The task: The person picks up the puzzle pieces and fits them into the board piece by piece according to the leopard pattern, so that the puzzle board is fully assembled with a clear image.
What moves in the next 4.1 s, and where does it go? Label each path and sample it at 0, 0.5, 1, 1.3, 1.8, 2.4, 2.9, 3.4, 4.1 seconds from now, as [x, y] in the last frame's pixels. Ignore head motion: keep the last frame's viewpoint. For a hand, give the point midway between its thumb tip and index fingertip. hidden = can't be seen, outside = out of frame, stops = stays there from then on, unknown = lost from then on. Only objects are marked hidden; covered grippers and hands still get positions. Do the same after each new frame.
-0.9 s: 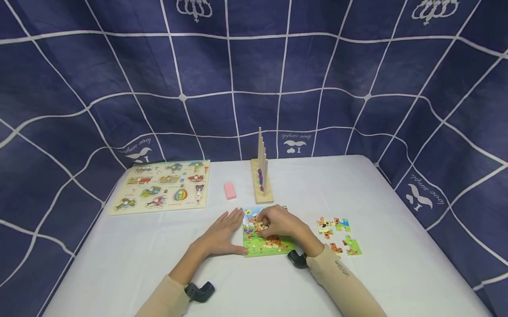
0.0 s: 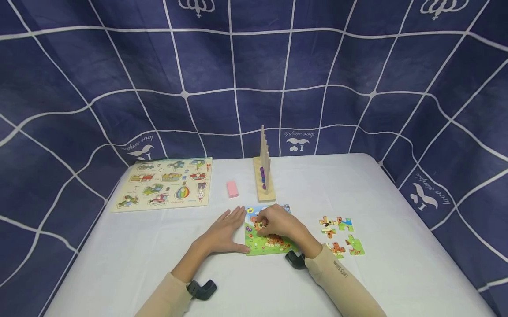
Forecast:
right hand: [254, 233] [254, 231] [255, 231] [256, 232] [257, 229] [259, 229] [259, 228] [262, 229] [299, 227]

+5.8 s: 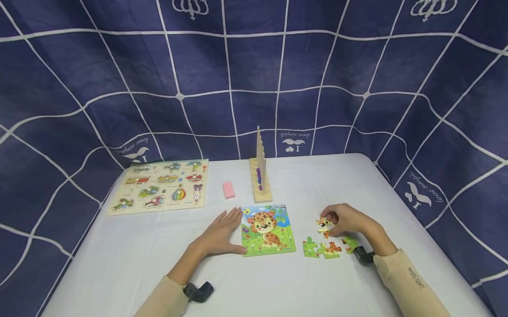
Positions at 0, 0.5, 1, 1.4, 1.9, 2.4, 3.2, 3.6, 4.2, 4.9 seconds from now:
jigsaw piece with leopard face: [325, 225] [326, 228] [327, 229] [326, 228] [324, 228] [320, 226] [298, 223] [287, 222] [271, 224] [265, 226]
right hand: [325, 230] [327, 228] [327, 235] [327, 234] [325, 234] [321, 231] [298, 228] [288, 227] [271, 228] [264, 229]

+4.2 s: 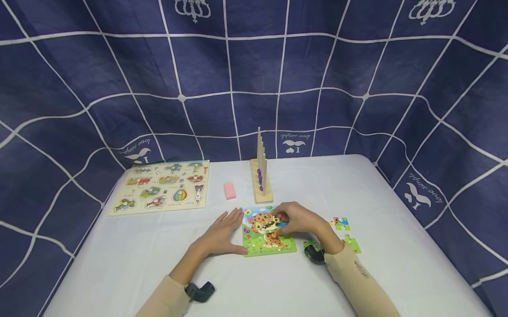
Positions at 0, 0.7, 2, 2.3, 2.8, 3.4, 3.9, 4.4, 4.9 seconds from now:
right hand: [272, 228] [265, 229] [265, 231] [265, 231] [266, 231] [267, 230] [268, 229] [274, 230] [296, 228]

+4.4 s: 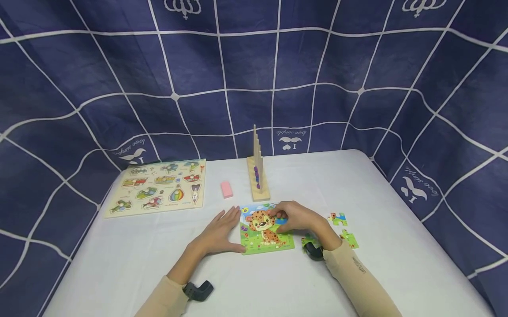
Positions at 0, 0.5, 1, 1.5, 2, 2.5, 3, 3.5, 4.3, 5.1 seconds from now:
blue and green jigsaw piece with orange tab: [338, 218] [338, 218] [338, 218] [338, 218] [337, 218] [337, 219] [337, 220] [337, 221] [338, 220] [322, 216]
right hand: [271, 228] [293, 225] [312, 223] [329, 221] [339, 222] [341, 224] [341, 224] [343, 228] [344, 226] [329, 221]

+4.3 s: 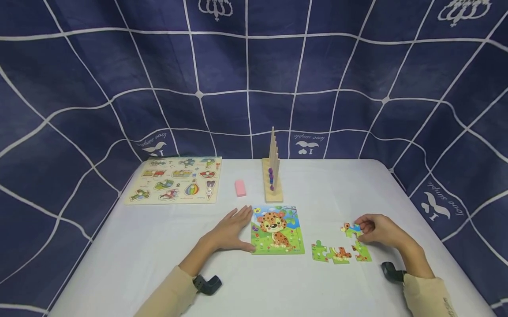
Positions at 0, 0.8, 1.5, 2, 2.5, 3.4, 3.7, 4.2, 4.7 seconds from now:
blue and green jigsaw piece with orange tab: [352, 229] [336, 223] [310, 221] [298, 223] [293, 225] stops
right hand: [358, 236] [342, 230] [315, 226] [303, 227] [296, 230] [291, 231] stops

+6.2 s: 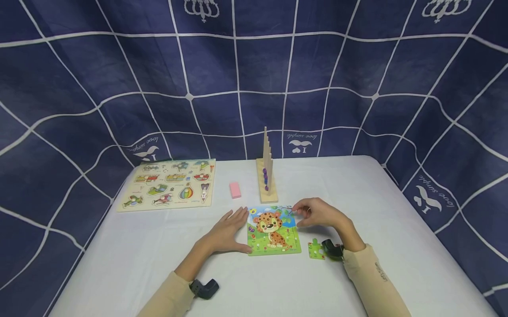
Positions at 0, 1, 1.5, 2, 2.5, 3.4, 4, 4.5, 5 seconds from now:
right hand: [294, 223] [291, 228] [291, 228] [291, 228] [290, 228] [301, 236] [314, 251] [316, 256] [316, 255]

